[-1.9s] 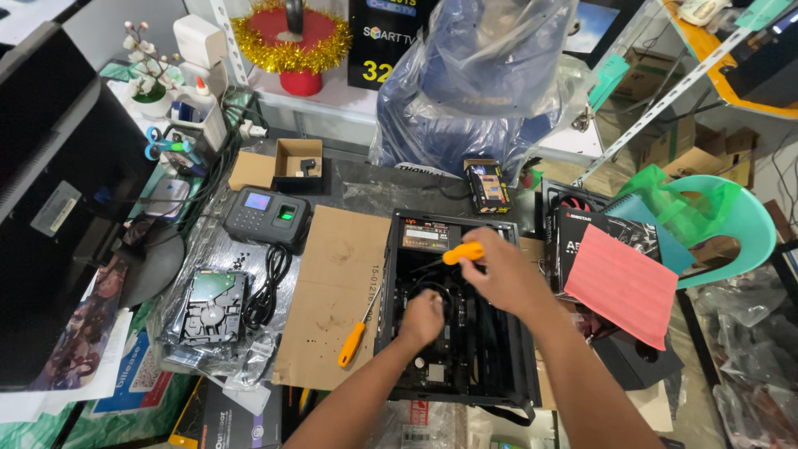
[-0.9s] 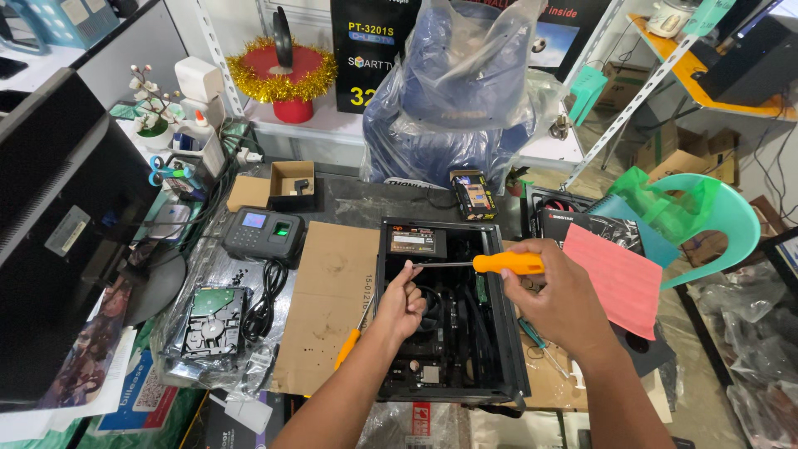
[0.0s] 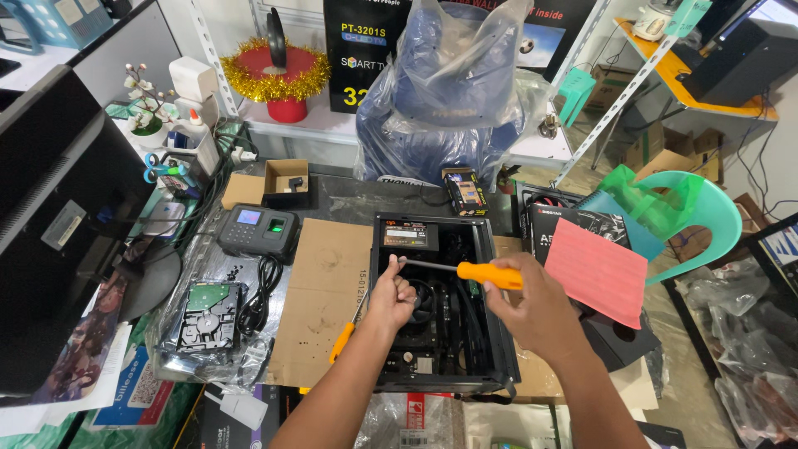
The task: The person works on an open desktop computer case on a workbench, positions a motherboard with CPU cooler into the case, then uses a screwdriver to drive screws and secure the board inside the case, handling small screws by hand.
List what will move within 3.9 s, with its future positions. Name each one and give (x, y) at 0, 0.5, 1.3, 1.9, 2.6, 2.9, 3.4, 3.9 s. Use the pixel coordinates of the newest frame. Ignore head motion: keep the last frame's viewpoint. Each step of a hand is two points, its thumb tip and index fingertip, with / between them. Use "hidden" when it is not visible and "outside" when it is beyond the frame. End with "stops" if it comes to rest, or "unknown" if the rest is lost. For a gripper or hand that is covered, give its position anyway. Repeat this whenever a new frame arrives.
large orange-handled screwdriver: (469, 271) (479, 271) (480, 276) (478, 268) (451, 265) (430, 267) (419, 271) (416, 271)
left hand: (390, 257)/(402, 262) (392, 257)/(403, 259) (400, 256)/(410, 262) (418, 285)/(428, 271) (442, 340)/(446, 308) (435, 336)/(442, 316) stops
right hand: (489, 288)/(503, 264) (501, 283)/(521, 265) (499, 292)/(518, 268) (498, 283)/(518, 263) (465, 272)/(479, 252) (438, 272)/(447, 252) (425, 276)/(433, 258) (423, 276)/(431, 257)

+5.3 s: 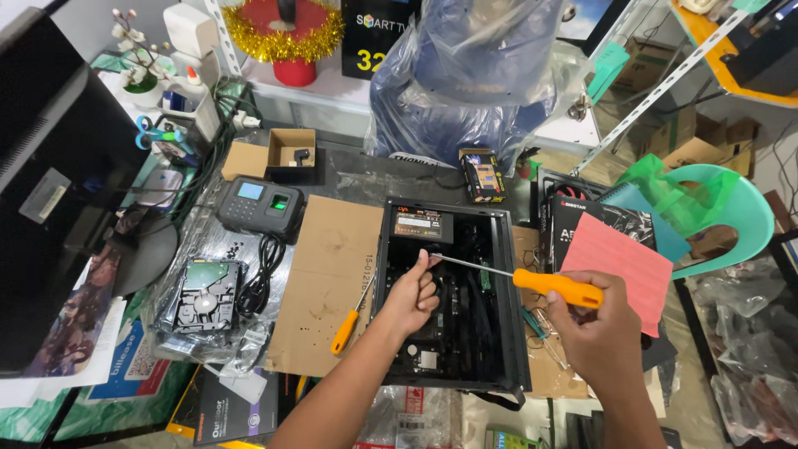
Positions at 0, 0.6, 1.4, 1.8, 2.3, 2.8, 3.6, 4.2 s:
large orange-handled screwdriver: (524, 278) (529, 287) (548, 297) (554, 296) (551, 290) (530, 299) (486, 268) (438, 261)
left hand: (421, 252)/(439, 262) (431, 253)/(446, 255) (427, 254)/(443, 252) (425, 254)/(439, 253) (422, 251)/(437, 247) (421, 245)/(436, 242) (441, 312)/(449, 295) (442, 310)/(447, 295)
right hand: (551, 296)/(578, 278) (558, 308)/(587, 287) (586, 318)/(619, 301) (594, 317)/(625, 301) (590, 311)/(620, 295) (557, 328)/(594, 310) (503, 283)/(523, 263) (446, 266)/(457, 246)

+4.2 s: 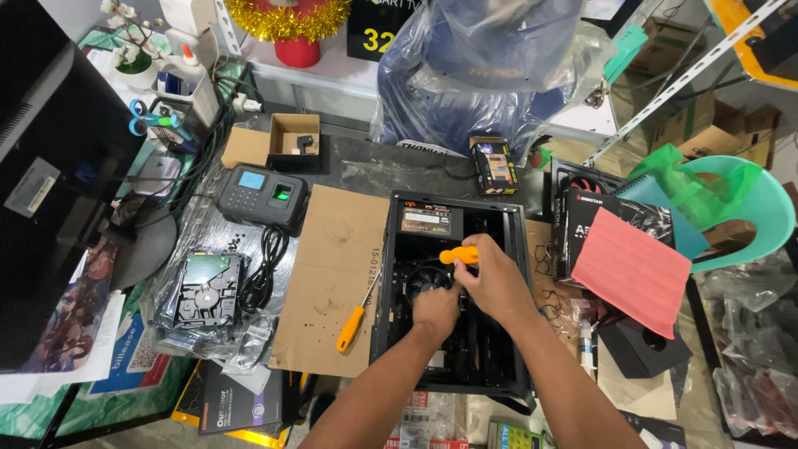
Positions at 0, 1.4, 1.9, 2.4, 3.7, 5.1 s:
large orange-handled screwdriver: (449, 257) (423, 244) (425, 241) (417, 239) (434, 244) (409, 231)
left hand: (449, 303)/(455, 288) (450, 304)/(461, 285) (452, 307)/(458, 289) (454, 319)/(444, 316) (450, 339)/(437, 340) (434, 324)/(421, 326)
right hand: (457, 263)/(469, 242) (422, 247)/(437, 220) (425, 232)/(443, 215) (411, 221)/(433, 214) (426, 229)/(455, 222) (407, 221)/(421, 202)

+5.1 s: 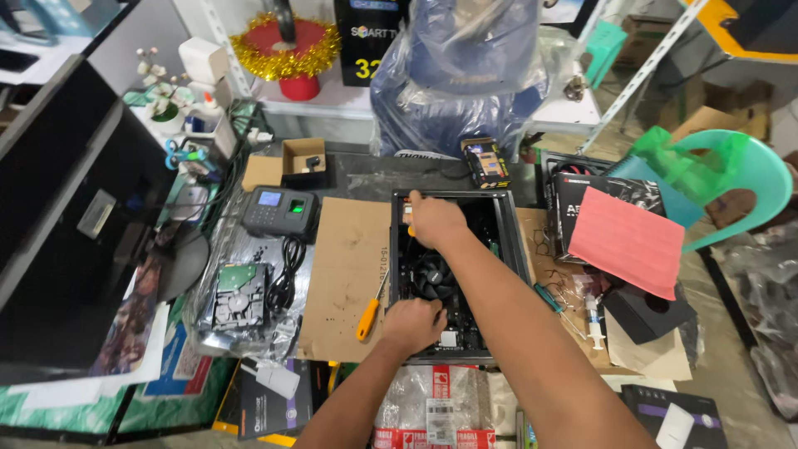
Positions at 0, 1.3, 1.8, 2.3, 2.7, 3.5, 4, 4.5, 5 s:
large orange-handled screwdriver: (411, 231) (511, 251) (554, 322) (570, 348) (571, 345) (563, 342) (558, 346) stops
left hand: (444, 314)/(433, 318) (469, 291)/(473, 286) (487, 290)/(495, 303) (494, 295)/(497, 300) (491, 295)/(498, 294) (488, 287)/(495, 287) (492, 296)/(498, 297) stops
right hand: (408, 221)/(420, 204) (528, 248)/(552, 241) (586, 333)/(608, 339) (608, 366)/(625, 378) (606, 363)/(626, 373) (589, 362)/(621, 369) (577, 372)/(612, 371) (578, 376)/(612, 372) (579, 376)/(613, 380)

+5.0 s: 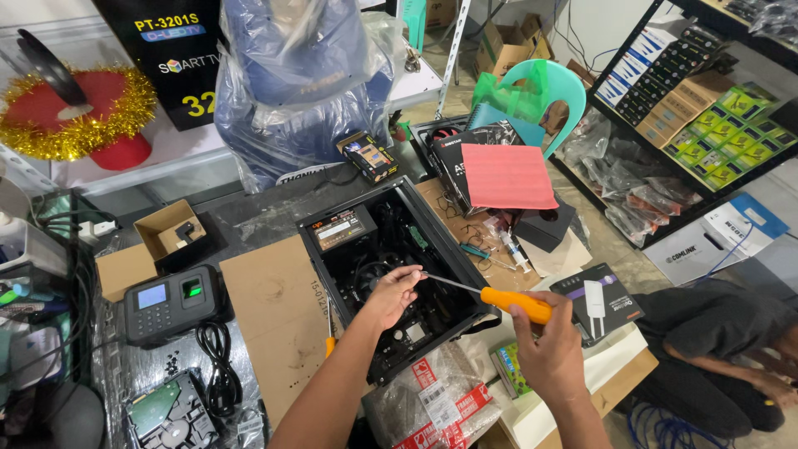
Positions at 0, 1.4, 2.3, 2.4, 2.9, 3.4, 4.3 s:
large orange-handled screwdriver: (491, 296) (474, 307) (458, 309) (459, 308) (459, 308) (441, 293) (445, 285)
left hand: (417, 273)/(421, 269) (356, 237)/(386, 234) (397, 296)/(404, 282) (398, 296)/(403, 283) (398, 295)/(406, 281) (404, 299)/(406, 287) (450, 297)/(441, 296)
right hand: (513, 308)/(536, 296) (489, 308)/(505, 294) (463, 312)/(479, 295) (464, 311)/(480, 296) (465, 309)/(480, 293) (438, 290)/(458, 279) (445, 274)/(472, 272)

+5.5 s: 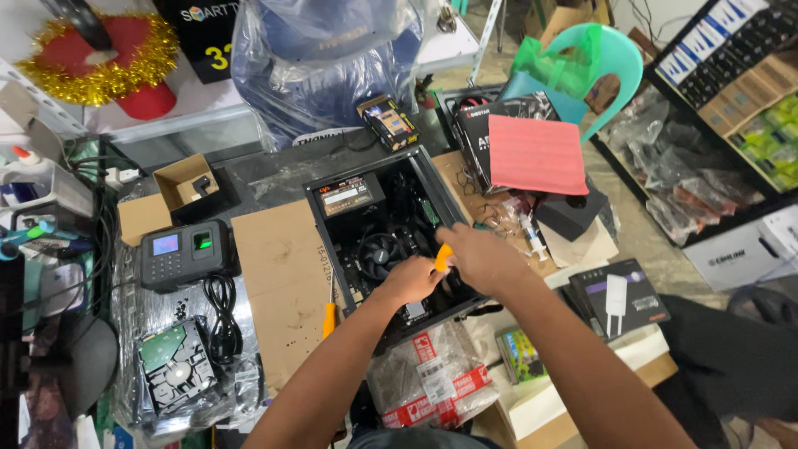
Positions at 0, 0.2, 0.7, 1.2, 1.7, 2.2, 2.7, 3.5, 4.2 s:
large orange-handled screwdriver: (441, 261) (437, 260) (424, 261) (396, 283) (361, 284) (405, 240) (394, 231) (394, 235) (393, 242)
open black computer case: (395, 246) (395, 246) (383, 251) (370, 243) (357, 240) stops
left hand: (448, 273)/(434, 277) (444, 271)/(435, 273) (331, 299)/(304, 305) (304, 279)/(291, 284) (290, 246)/(276, 249) (302, 260)/(314, 253) (293, 260)/(302, 247) (299, 251)/(304, 247) (295, 252)/(302, 247)
right hand: (448, 260)/(444, 238) (441, 262)/(446, 243) (417, 272)/(425, 249) (385, 291)/(396, 272) (346, 293)/(366, 277) (427, 230)/(439, 216) (423, 223)/(435, 208) (423, 231)/(436, 217) (421, 242)/(438, 223)

